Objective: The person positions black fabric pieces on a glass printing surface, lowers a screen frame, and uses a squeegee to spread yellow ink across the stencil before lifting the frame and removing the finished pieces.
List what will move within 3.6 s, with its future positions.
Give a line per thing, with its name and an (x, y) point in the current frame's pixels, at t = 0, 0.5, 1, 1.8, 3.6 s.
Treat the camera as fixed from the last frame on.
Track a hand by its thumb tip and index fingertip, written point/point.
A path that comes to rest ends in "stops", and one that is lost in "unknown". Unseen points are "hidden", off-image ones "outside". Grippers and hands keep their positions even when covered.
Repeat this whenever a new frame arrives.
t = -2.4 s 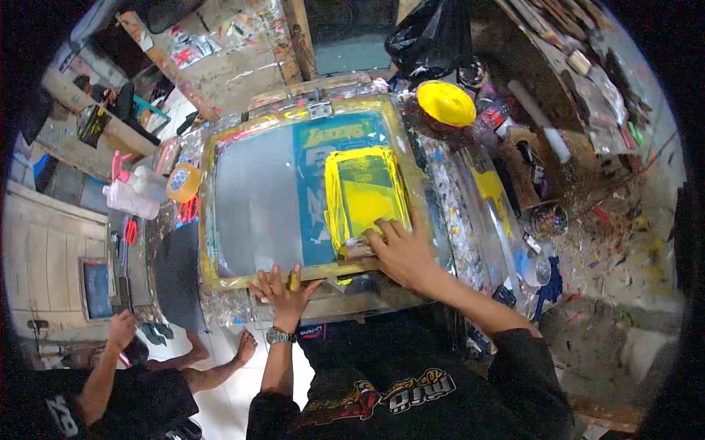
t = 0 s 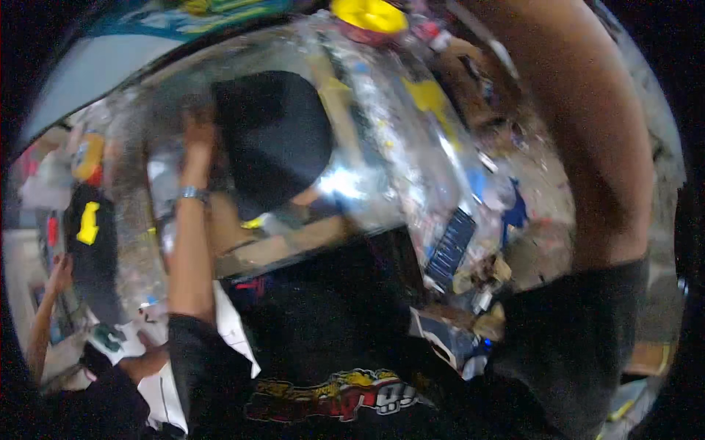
wooden screen printing frame: hidden hidden (166, 11) (193, 116) outside
black fabric piece: (272, 137) (290, 133) (291, 134) hidden hidden
left hand: (214, 104)/(208, 105) (222, 105)/(224, 100) (252, 137)/(234, 111) (193, 214)/(192, 212) (469, 257)/(455, 233)

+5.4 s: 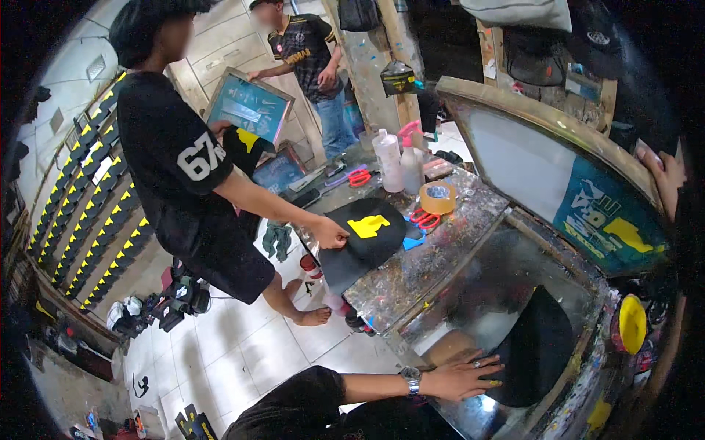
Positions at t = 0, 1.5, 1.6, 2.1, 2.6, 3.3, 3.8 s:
wooden screen printing frame: (556, 181) (515, 293) (510, 297) (511, 302) (524, 313) (567, 208) (569, 211)
small squeegee: (647, 156) (533, 357) (525, 367) (563, 311) (533, 363) hidden hidden
black fabric piece: (536, 350) hidden hidden hidden hidden (497, 341) (360, 207)
left hand: (481, 395)/(499, 381) (455, 336)/(452, 328) (450, 347)/(445, 342) (446, 349)/(439, 345) (442, 328)/(441, 332) (468, 298)/(461, 300) (464, 337)/(474, 301)
right hand: (644, 153)/(659, 160) (530, 369)/(546, 362) (519, 381)/(533, 373) (563, 316)/(573, 313) (524, 364)/(549, 370) (621, 157)/(647, 206) (638, 147)/(658, 188)

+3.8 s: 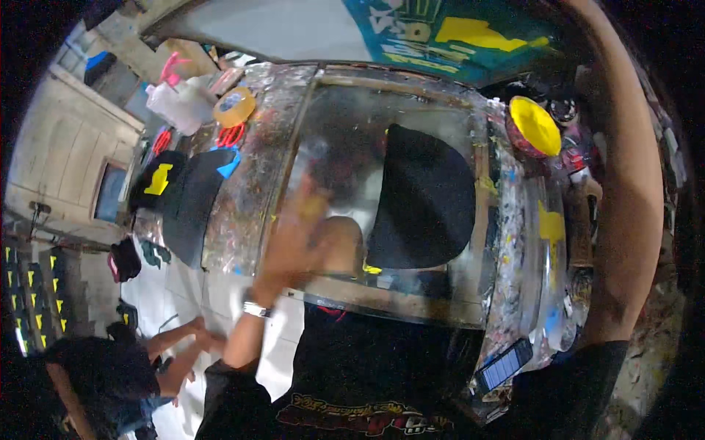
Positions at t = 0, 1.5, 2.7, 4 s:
wooden screen printing frame: (363, 31) (359, 160) (357, 162) (347, 23)
small squeegee: hidden (415, 189) (420, 133) outside
left hand: (322, 234)/(307, 192) (325, 255)/(318, 252) (323, 256)/(312, 251) (331, 173)/(324, 175)
right hand: outside (428, 195)/(427, 186) (425, 144)/(437, 134) outside

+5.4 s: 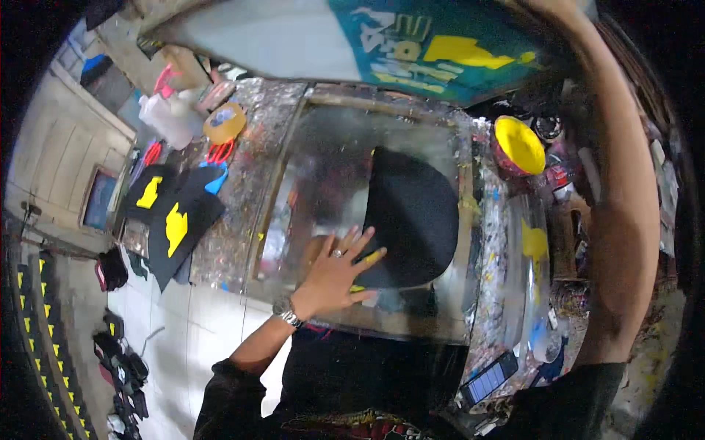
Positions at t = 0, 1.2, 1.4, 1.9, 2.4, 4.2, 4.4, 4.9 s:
wooden screen printing frame: (352, 38) (343, 180) (342, 181) (345, 182) (355, 165) (364, 124) (359, 196) (348, 195)
small squeegee: hidden (398, 200) (405, 190) (408, 183) (413, 242) hidden (393, 224) (397, 175)
black fabric piece: (410, 220) hidden hidden hidden hidden (178, 189) stops
left hand: (374, 290)/(376, 249) (313, 271)/(310, 268) (314, 275)/(308, 271) (314, 278)/(306, 271) (296, 254)/(291, 248) (275, 210)/(272, 179) (270, 244)/(276, 242) (284, 265)/(289, 269)
right hand: outside (408, 210)/(413, 202) (411, 200)/(420, 188) (421, 193)/(423, 180) (406, 247)/(440, 234) (378, 141)/(429, 102) (396, 228)/(417, 208) (409, 187)/(416, 177)

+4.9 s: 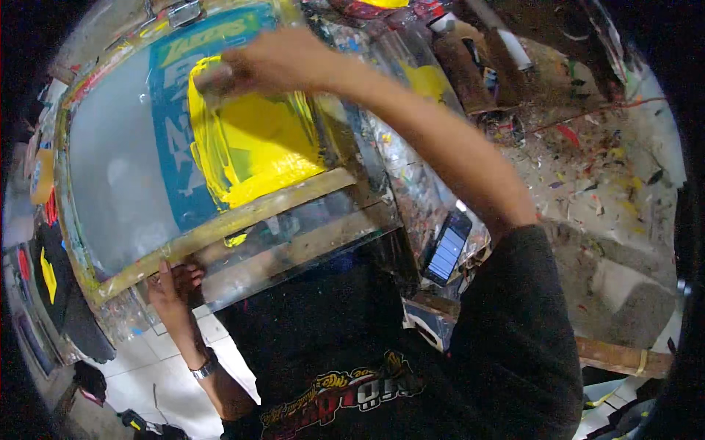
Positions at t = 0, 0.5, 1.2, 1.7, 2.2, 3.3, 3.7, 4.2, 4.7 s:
wooden screen printing frame: (182, 137) (174, 137) hidden hidden hidden hidden (124, 116) (168, 121) (173, 125)
small squeegee: (218, 79) (256, 189) hidden hidden hidden outside (226, 124) (232, 82) (218, 48)
black fabric piece: (256, 126) (256, 126) (256, 126) (57, 290) (48, 263) (54, 297) stops
black fabric piece: hidden hidden hidden (216, 155) (216, 155) (237, 128) hidden hidden hidden
left hand: (162, 262)/(173, 259) (168, 258)/(172, 255) (166, 75)/(123, 81) (72, 340)/(76, 337) (59, 295)/(57, 301) (261, 226)/(243, 182) (144, 228)/(133, 211) (195, 245)/(204, 247) (200, 257)/(188, 253)
right hand: (239, 82)/(244, 67) (278, 181)/(272, 166) unknown

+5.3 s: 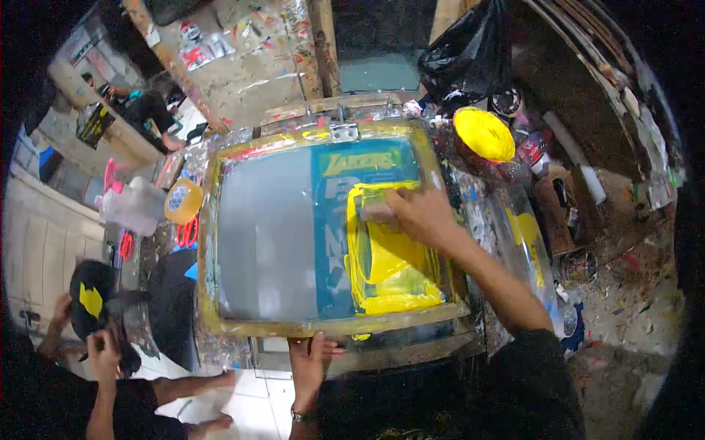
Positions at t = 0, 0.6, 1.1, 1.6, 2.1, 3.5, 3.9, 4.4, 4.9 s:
wooden screen printing frame: (322, 229) (321, 226) (304, 119) (289, 104) (278, 94) (317, 233) stops
small squeegee: (381, 211) (401, 285) (372, 6) hidden hidden (390, 257) (389, 243) (406, 271) (385, 259)
black fabric piece: hidden hidden (372, 246) (152, 298) stops
left hand: (319, 334)/(310, 330) (288, 325)/(276, 313) (307, 233)/(290, 234) (154, 338)/(132, 342) (381, 328)/(371, 291) (330, 326)/(324, 328) (331, 328)/(322, 328) (331, 331)/(329, 330) (325, 325)/(326, 325)
right hand: (384, 219)/(396, 207) (389, 295)/(428, 277) (328, 30)/(406, 11) unknown

